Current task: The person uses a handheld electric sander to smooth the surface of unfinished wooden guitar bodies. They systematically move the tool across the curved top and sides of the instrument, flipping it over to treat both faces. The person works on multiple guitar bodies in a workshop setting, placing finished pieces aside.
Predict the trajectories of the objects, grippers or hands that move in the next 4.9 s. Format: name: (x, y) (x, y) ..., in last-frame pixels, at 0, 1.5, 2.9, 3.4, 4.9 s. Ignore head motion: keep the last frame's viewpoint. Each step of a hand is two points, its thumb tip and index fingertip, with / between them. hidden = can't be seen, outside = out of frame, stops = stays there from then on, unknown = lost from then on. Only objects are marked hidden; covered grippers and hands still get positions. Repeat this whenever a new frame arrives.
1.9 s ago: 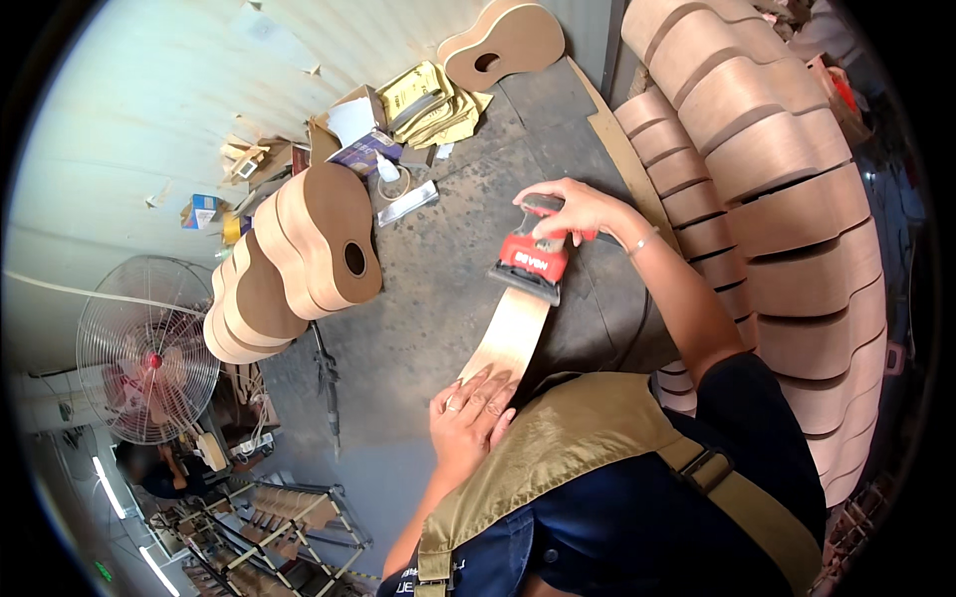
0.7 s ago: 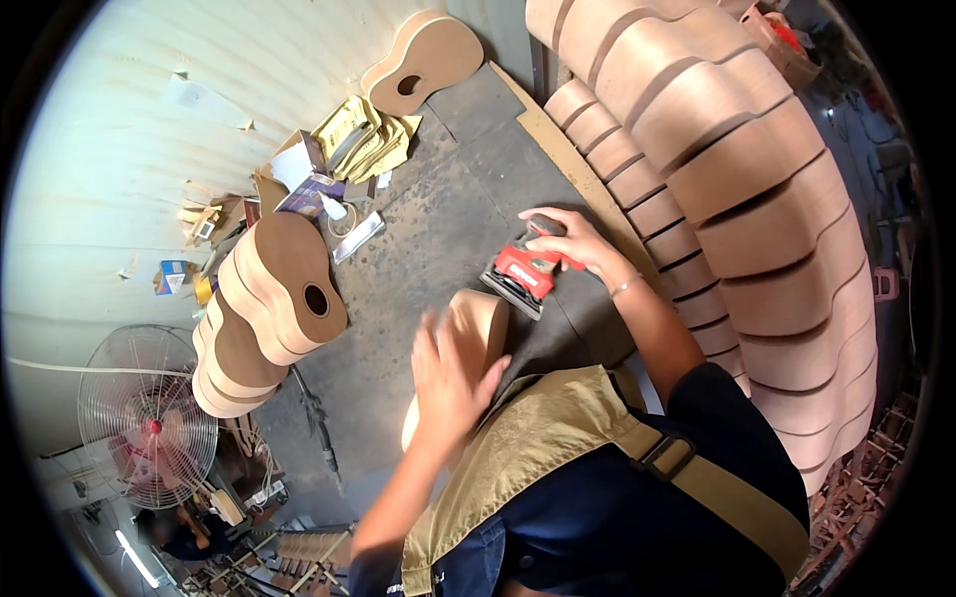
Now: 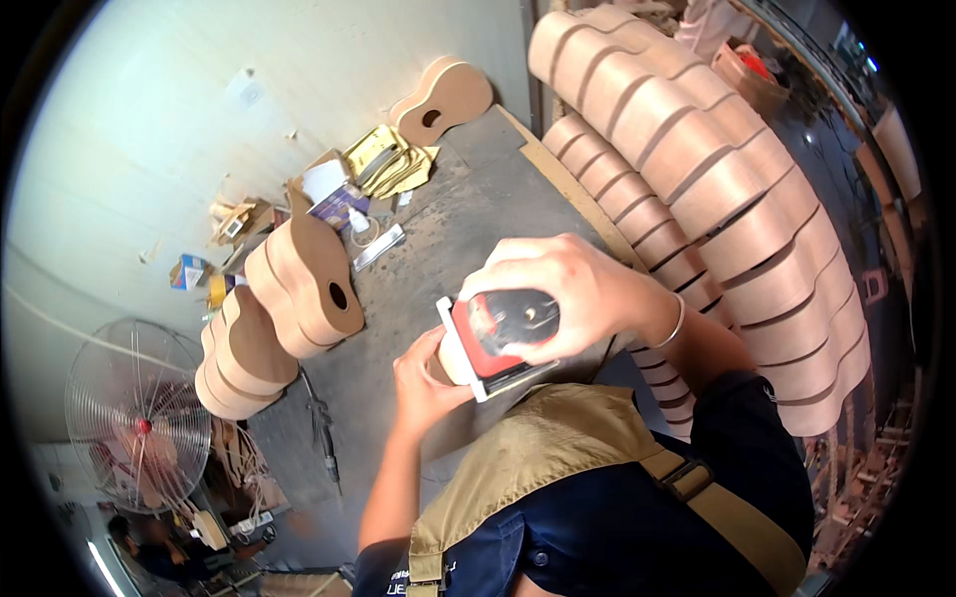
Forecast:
red and black electric palm sander: (497, 334) (477, 359) (395, 398) (384, 399) (466, 374)
unfinished wooden guitar body: (456, 376) (415, 386) (363, 414) (362, 427) (348, 434)
left hand: (480, 379)/(453, 329) (407, 422)/(380, 381) (385, 436)/(329, 403) (389, 441)/(335, 410) (366, 429)/(315, 395)
right hand: (525, 342)/(480, 290) (499, 366)/(470, 331) (410, 407)/(380, 380) (400, 416)/(367, 387) (474, 371)/(463, 341)

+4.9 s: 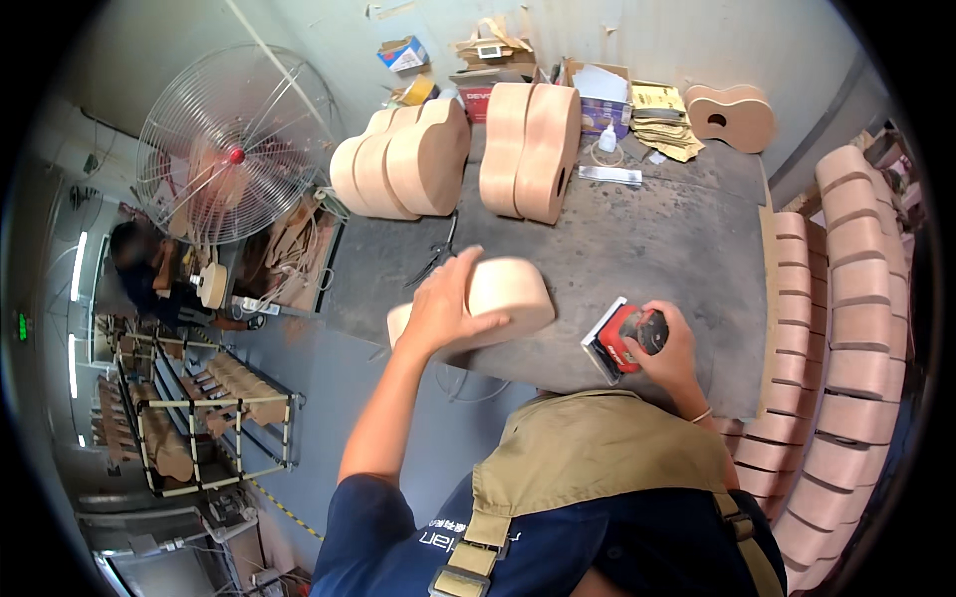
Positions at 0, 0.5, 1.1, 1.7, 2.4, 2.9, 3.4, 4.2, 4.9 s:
red and black electric palm sander: (624, 337) (718, 358) (665, 289) (661, 279) (649, 299) (680, 262) (664, 277) (737, 317) (745, 352)
unfinished wooden guitar body: (481, 307) (587, 295) (626, 333) (628, 328) (624, 343) (638, 321) (630, 324) (608, 334) (629, 300)
left hand: (504, 316)/(476, 249) (556, 327)/(531, 270) (634, 360)/(603, 320) (632, 357)/(603, 310) (639, 372)/(609, 303) (641, 371)/(614, 299) (628, 363)/(600, 300) (645, 319)/(630, 272) (558, 342)/(558, 315)
right hand: (630, 341)/(647, 310) (717, 369)/(752, 337) (661, 299)/(679, 246) (645, 293)/(663, 243) (641, 304)/(660, 249) (663, 291)/(676, 232) (662, 276)/(662, 227) (742, 322)/(761, 287) (749, 359)/(778, 327)

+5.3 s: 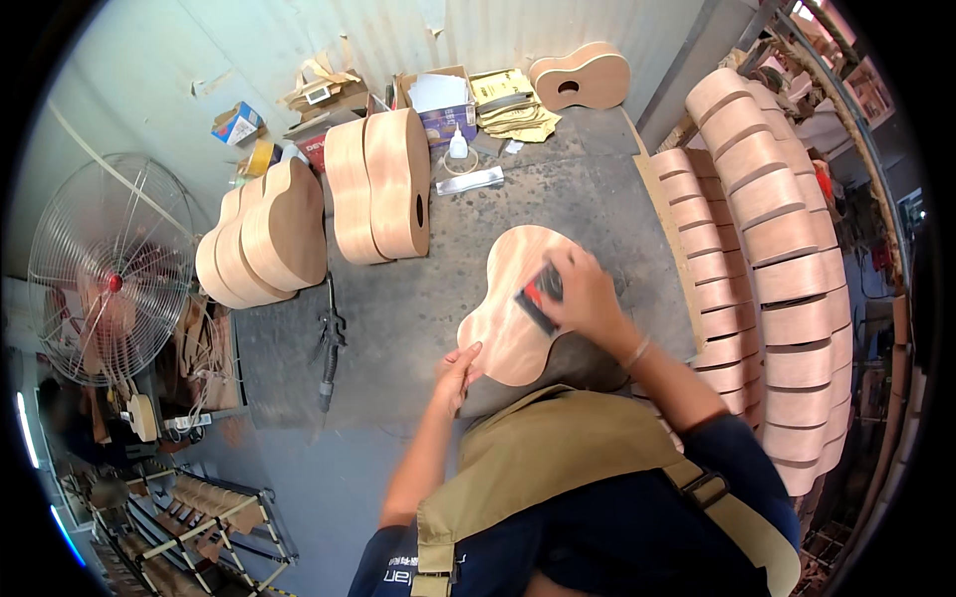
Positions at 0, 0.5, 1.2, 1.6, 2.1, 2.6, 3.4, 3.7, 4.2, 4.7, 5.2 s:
red and black electric palm sander: (547, 293) (491, 216) (517, 263) (540, 277) (560, 336) (555, 343) (474, 291) (472, 296) (486, 272) (498, 307) (491, 381)
unfinished wooden guitar body: (517, 303) (529, 307) (529, 312) (525, 312) (528, 308) (533, 305) (538, 292) (540, 294) stops
left hand: (478, 344)/(478, 346) (482, 339)/(475, 353) (479, 343)/(470, 357) (475, 342)/(470, 354) (462, 336)/(472, 343) (458, 339)/(474, 337) (465, 334)/(479, 332) (468, 336)/(479, 334) stops
right hand: (545, 288)/(554, 250) (489, 218)/(487, 182) (512, 257)/(510, 224) (541, 275)/(542, 241) (552, 341)/(558, 306) (558, 346)/(564, 311) (452, 301)/(451, 255) (456, 305)/(452, 262) (485, 275)/(487, 235) (499, 314)/(499, 276) (492, 406)/(474, 366)

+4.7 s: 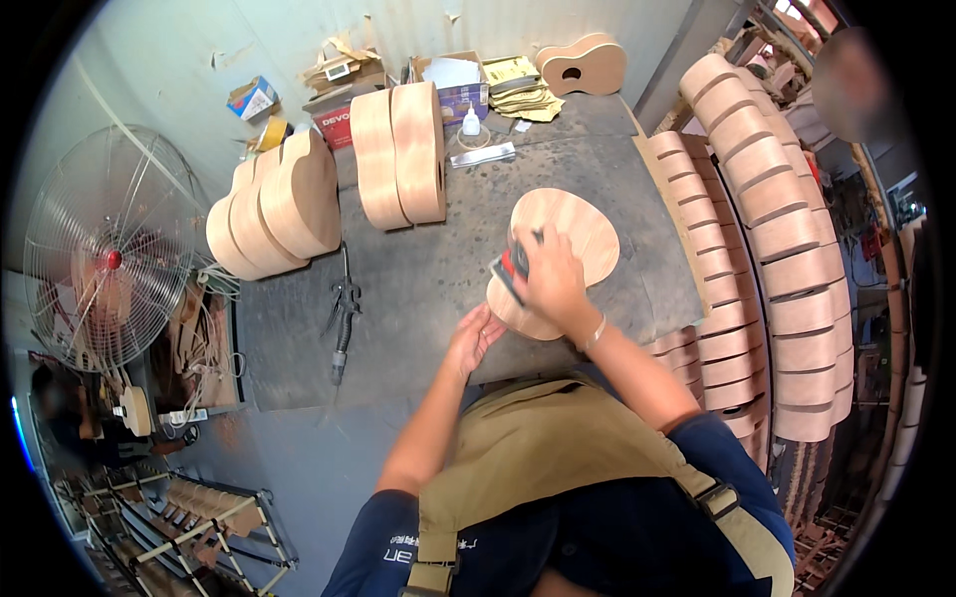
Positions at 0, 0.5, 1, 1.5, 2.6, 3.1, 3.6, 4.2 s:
red and black electric palm sander: (518, 264) (514, 340) (581, 298) (597, 269) (646, 247) (626, 224) (595, 270) (687, 244)
unfinished wooden guitar body: (554, 263) (554, 266) (552, 261) (544, 258) (563, 252) (538, 268) (493, 306) (585, 235)
left hand: (486, 307)/(497, 303) (486, 308)/(495, 304) (499, 307)/(497, 309) (495, 304)/(493, 311) (575, 281)/(530, 234) (529, 298)/(483, 253) (462, 377)/(429, 326) (591, 251)/(553, 197)
right hand: (518, 272)/(519, 233) (515, 367)/(497, 323) (582, 314)/(582, 272) (600, 274)/(605, 231) (647, 272)/(683, 215) (628, 233)/(655, 194) (605, 256)/(618, 244) (688, 262)/(727, 229)

